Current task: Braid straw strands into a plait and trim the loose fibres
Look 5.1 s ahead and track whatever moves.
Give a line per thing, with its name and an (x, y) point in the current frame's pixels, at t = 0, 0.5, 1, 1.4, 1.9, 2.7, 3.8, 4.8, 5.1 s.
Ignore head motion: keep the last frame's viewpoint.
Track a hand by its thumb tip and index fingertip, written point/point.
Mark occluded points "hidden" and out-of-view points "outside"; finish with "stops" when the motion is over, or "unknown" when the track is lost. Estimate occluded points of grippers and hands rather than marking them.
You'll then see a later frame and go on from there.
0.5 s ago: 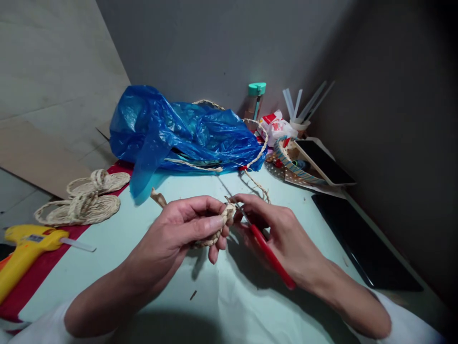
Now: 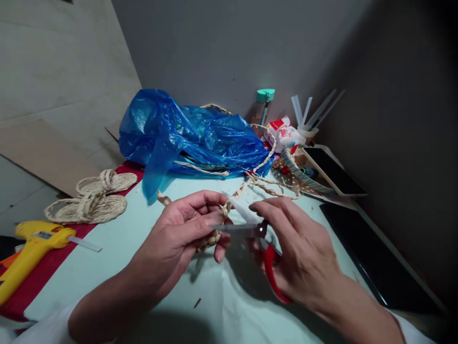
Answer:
red-handled scissors: (263, 237) (265, 228) (298, 218) (291, 226) (284, 228) (266, 235) (286, 239) (315, 229) (313, 223)
braided straw plait: (225, 210) (226, 230) (234, 211) (242, 223) (240, 213) (234, 205) (251, 227) (256, 223) (262, 232)
left hand: (228, 213)/(233, 205) (237, 219)/(241, 216) (232, 211)/(232, 218) (247, 249)/(252, 247) (239, 222)/(257, 224) (243, 225)/(251, 233) (254, 241)/(262, 273) (253, 237)/(267, 254) (261, 253)/(275, 264)
right hand: (262, 236)/(251, 213) (271, 219)/(258, 209) (267, 206)/(268, 207) (261, 218)/(256, 214) (262, 220)/(257, 212) (273, 229)/(262, 205) (293, 228)/(284, 215) (286, 209)/(278, 205) (281, 215)/(281, 198)

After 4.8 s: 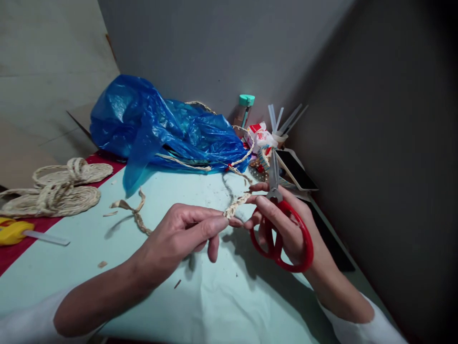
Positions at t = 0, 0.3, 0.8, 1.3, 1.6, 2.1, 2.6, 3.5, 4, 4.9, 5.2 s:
red-handled scissors: (278, 210) (277, 206) (278, 206) (277, 209) (276, 210) (278, 207) (248, 228) (254, 224) (253, 225) (273, 213) (281, 212)
braided straw plait: (233, 207) (238, 215) (238, 220) (240, 226) (241, 226) (239, 224) (232, 205) (232, 208) (234, 203) (230, 210) (231, 210)
left hand: (230, 217)/(241, 233) (236, 232)/(247, 240) (231, 233)/(231, 247) (234, 241)/(233, 234) (236, 245)/(236, 248) (233, 235)/(239, 253) (226, 220)/(234, 228) (229, 226)/(241, 236) (226, 227)/(236, 239) (229, 222)/(235, 207) (223, 223)/(221, 222)
right hand: (257, 195)/(252, 194) (253, 201)/(255, 188) (257, 203)/(258, 188) (254, 205)/(257, 190) (255, 209)/(256, 192) (256, 205)/(256, 188) (252, 223)/(243, 205) (260, 217)/(251, 198) (258, 220)/(247, 208) (270, 205)/(262, 196) (263, 208)/(267, 183)

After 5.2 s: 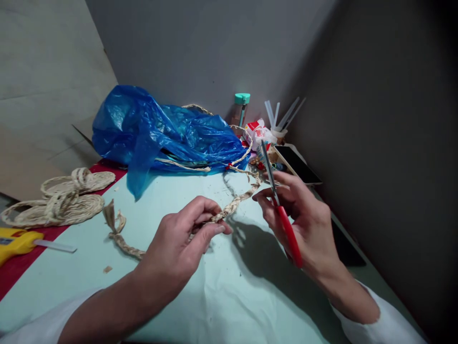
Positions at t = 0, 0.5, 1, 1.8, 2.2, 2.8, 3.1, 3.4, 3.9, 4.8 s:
red-handled scissors: (280, 207) (279, 210) (287, 208) (266, 227) (266, 236) (267, 243) (263, 230) (248, 225) (240, 229) (266, 211)
braided straw plait: (229, 208) (229, 204) (230, 209) (234, 217) (232, 218) (231, 217) (222, 207) (216, 197) (215, 190) (210, 185)
left hand: (221, 222)/(220, 221) (207, 212)/(215, 208) (220, 217)/(224, 223) (229, 219)/(230, 222) (229, 219)/(230, 223) (232, 224)/(230, 227) (226, 213)/(226, 213) (219, 207)/(228, 195) (225, 216)/(226, 208) (209, 194)/(221, 197)
right hand: (261, 205)/(264, 179) (258, 204)/(254, 200) (261, 205)/(260, 178) (235, 227)/(250, 202) (238, 230)/(250, 208) (237, 240)/(249, 218) (241, 227)/(244, 209) (237, 226)/(234, 213) (247, 226)/(229, 217) (248, 206)/(249, 206)

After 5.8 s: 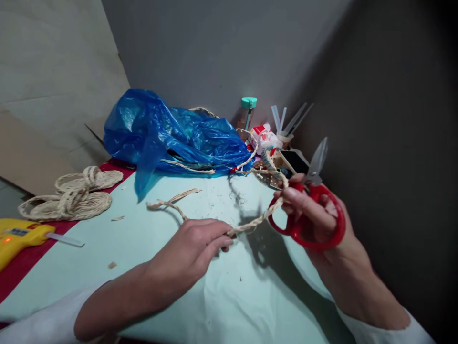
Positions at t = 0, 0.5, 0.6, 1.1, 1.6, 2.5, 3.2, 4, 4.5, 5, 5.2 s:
red-handled scissors: (309, 196) (315, 193) (314, 191) (287, 196) (243, 225) (248, 230) (253, 231) (257, 228) (257, 236) (260, 227) (288, 214)
braided straw plait: (250, 226) (250, 213) (248, 217) (224, 202) (211, 204) (219, 209) (224, 218) (234, 231) (233, 240) (222, 215) (228, 212)
left hand: (233, 237)/(237, 252) (220, 219)/(227, 219) (220, 222)/(229, 220) (202, 206)/(202, 212) (210, 211)/(214, 200) (202, 209)/(216, 209) (200, 198)/(205, 210) (224, 228)/(245, 227) (223, 228)/(240, 241) (177, 171)/(186, 179) (213, 205)/(215, 220)
right hand: (282, 189)/(288, 182) (297, 182)/(304, 180) (296, 181)/(302, 178) (267, 196)/(278, 191) (244, 232)/(243, 220) (257, 231)/(244, 229) (240, 236)/(240, 221) (236, 246)/(243, 226) (232, 259)/(244, 230) (242, 236)/(248, 228) (270, 211)/(271, 206)

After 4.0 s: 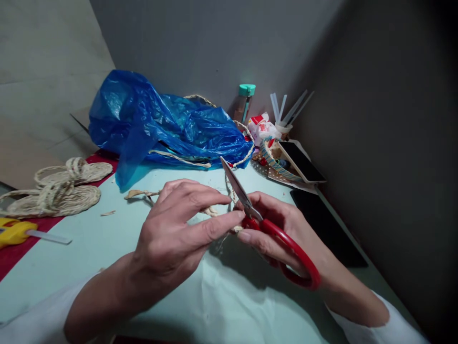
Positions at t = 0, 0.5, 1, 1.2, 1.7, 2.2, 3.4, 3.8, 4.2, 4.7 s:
red-handled scissors: (260, 222) (256, 229) (264, 221) (296, 205) (342, 185) (404, 185) (283, 195) (285, 208) stops
braided straw plait: (233, 225) (231, 234) (220, 208) (226, 204) (250, 185) (276, 240) (230, 212) (234, 211) (230, 208) (230, 200)
left hand: (222, 222)/(245, 221) (221, 221)/(239, 235) (168, 160)/(178, 169) (210, 197)/(211, 214) (214, 199)/(214, 219) outside (244, 225)/(243, 223) (250, 224)/(247, 225) (252, 227)/(244, 227) (250, 222)/(242, 222)
right hand: (234, 240)/(242, 219) (231, 254)/(243, 223) (241, 230)/(247, 221) (271, 203)/(271, 197) (309, 171)/(310, 168) (357, 178)/(343, 165) (282, 198)/(278, 194) (268, 180)/(263, 181) (222, 165)/(226, 159) (224, 156)/(227, 154)

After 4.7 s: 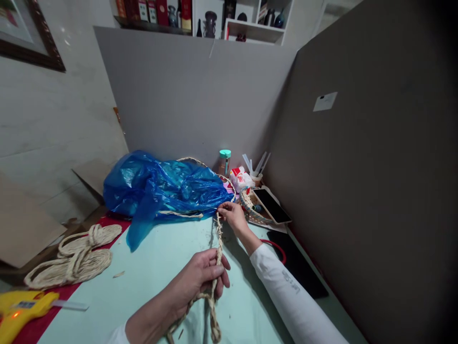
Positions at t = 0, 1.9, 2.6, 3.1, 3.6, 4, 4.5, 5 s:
red-handled scissors: (272, 249) (272, 249) (272, 249) (272, 249) (272, 249) (272, 249) (252, 244) (255, 238)
braided straw plait: (220, 248) (225, 256) (235, 242) (234, 186) (201, 168) (197, 191) (198, 189) (197, 193)
left hand: (232, 268)/(228, 268) (232, 274)/(232, 273) (233, 261)/(235, 266) (207, 193)/(209, 189) (199, 185)/(210, 189) (200, 211)/(210, 198) (195, 202)/(203, 197) (194, 204)/(199, 206)
right hand: (214, 208)/(216, 205) (218, 200)/(220, 195) (249, 180)/(245, 170) (300, 158)/(309, 143) (233, 187)/(229, 191) (230, 209)/(229, 195) (256, 255)/(252, 251) (264, 248)/(260, 233)

